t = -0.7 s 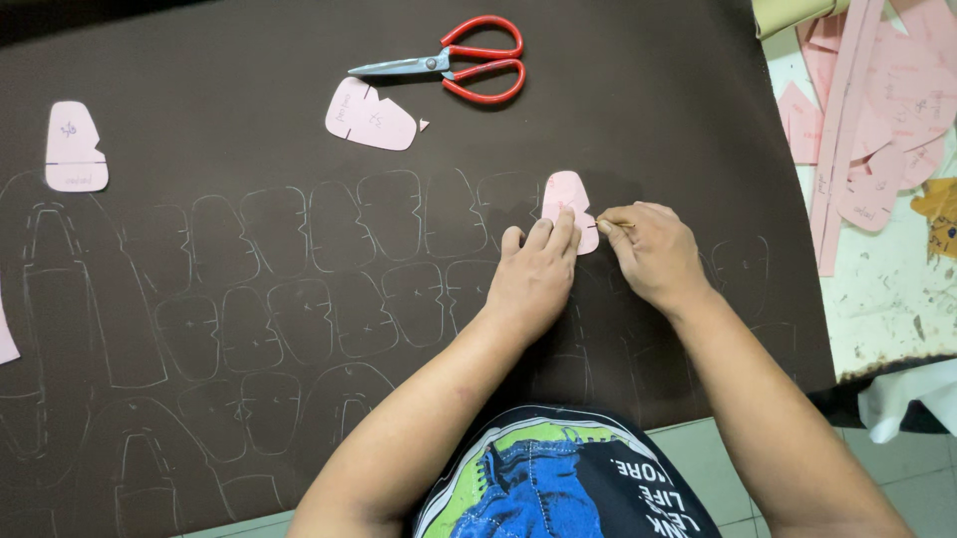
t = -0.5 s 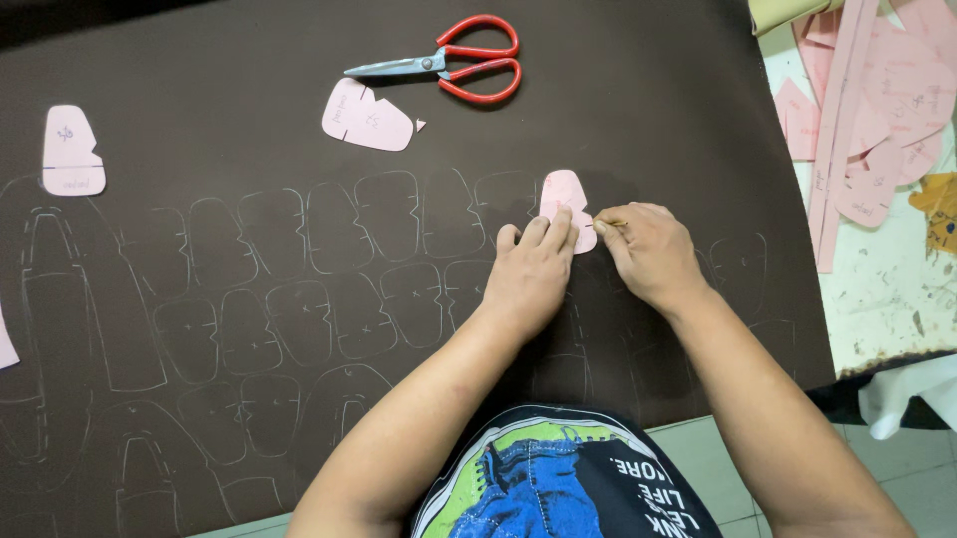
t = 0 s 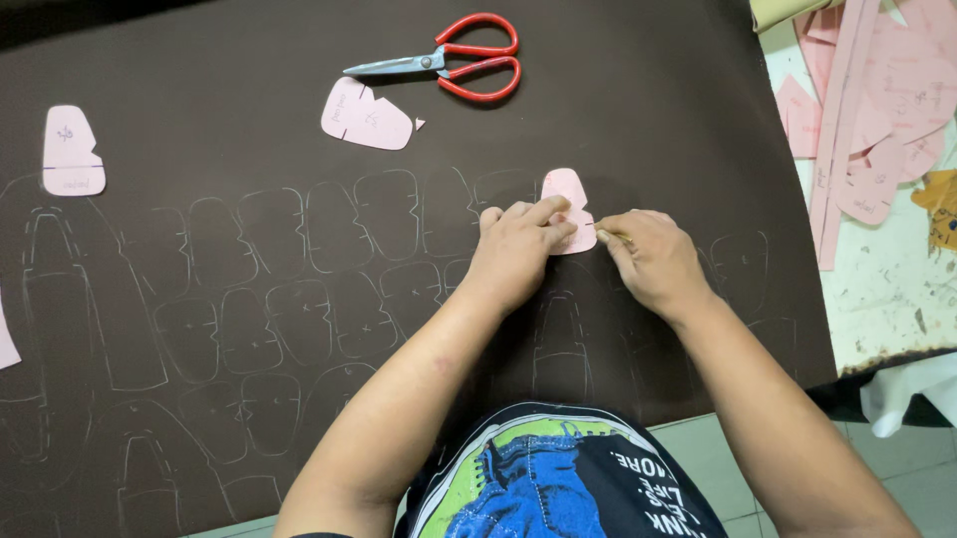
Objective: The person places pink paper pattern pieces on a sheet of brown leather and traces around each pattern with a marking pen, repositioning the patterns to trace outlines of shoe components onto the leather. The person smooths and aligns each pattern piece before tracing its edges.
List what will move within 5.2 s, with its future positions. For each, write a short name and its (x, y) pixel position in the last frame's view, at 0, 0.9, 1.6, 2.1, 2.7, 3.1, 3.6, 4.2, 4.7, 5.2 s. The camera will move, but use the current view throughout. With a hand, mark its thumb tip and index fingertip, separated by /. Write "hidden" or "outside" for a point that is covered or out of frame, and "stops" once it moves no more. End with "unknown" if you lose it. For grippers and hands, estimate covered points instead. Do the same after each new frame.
pink rounded paper pattern piece: (568, 211) (568, 210) (564, 210) (638, 227) (765, 239) (813, 253) (715, 259) (733, 256) (734, 257) (717, 264)
small gold marking pen: (613, 233) hidden (593, 213) (663, 246) (780, 253) (770, 257) (757, 263) (773, 257) (772, 257) (759, 271)
left hand: (545, 246)/(573, 231) (541, 239)/(561, 233) (539, 246)/(552, 224) unknown
right hand: (602, 235)/(602, 227) (561, 262)/(566, 255) (568, 240)/(596, 200) (633, 249)/(641, 238) (757, 250)/(760, 243) (845, 250)/(839, 251) (736, 253)/(742, 240) (747, 250)/(745, 265) (754, 248)/(761, 248) (738, 256)/(745, 249)

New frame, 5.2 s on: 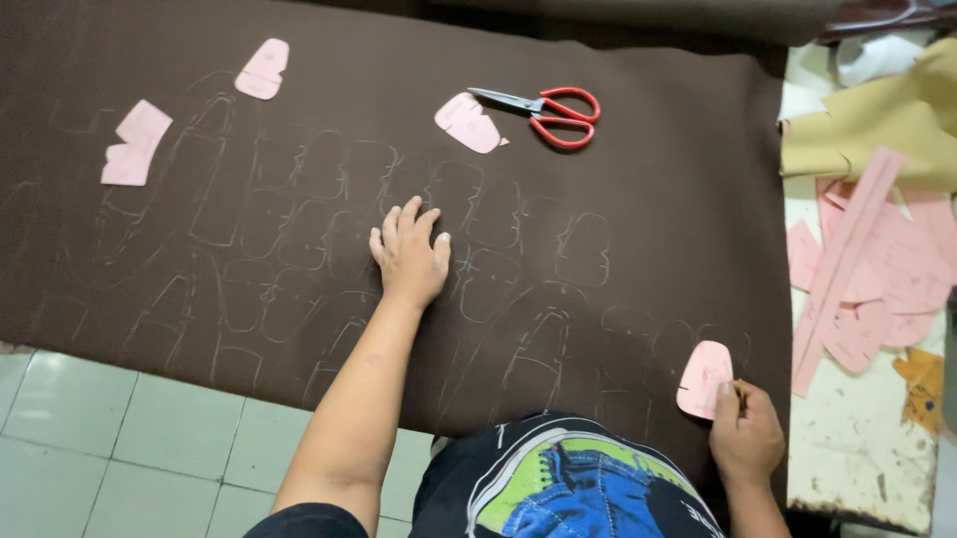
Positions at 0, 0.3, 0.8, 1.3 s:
pink rounded paper pattern piece: (704, 380) (693, 376) (780, 384) (633, 285)
small gold marking pen: (740, 400) (728, 382) (702, 336) (675, 287)
left hand: (449, 238)/(435, 210) (519, 264)/(517, 231) (509, 272)/(508, 237) (547, 293)/(552, 252)
right hand: (725, 378)/(735, 377) (713, 376)/(718, 374) (797, 402)/(797, 397) (648, 282)/(665, 252)

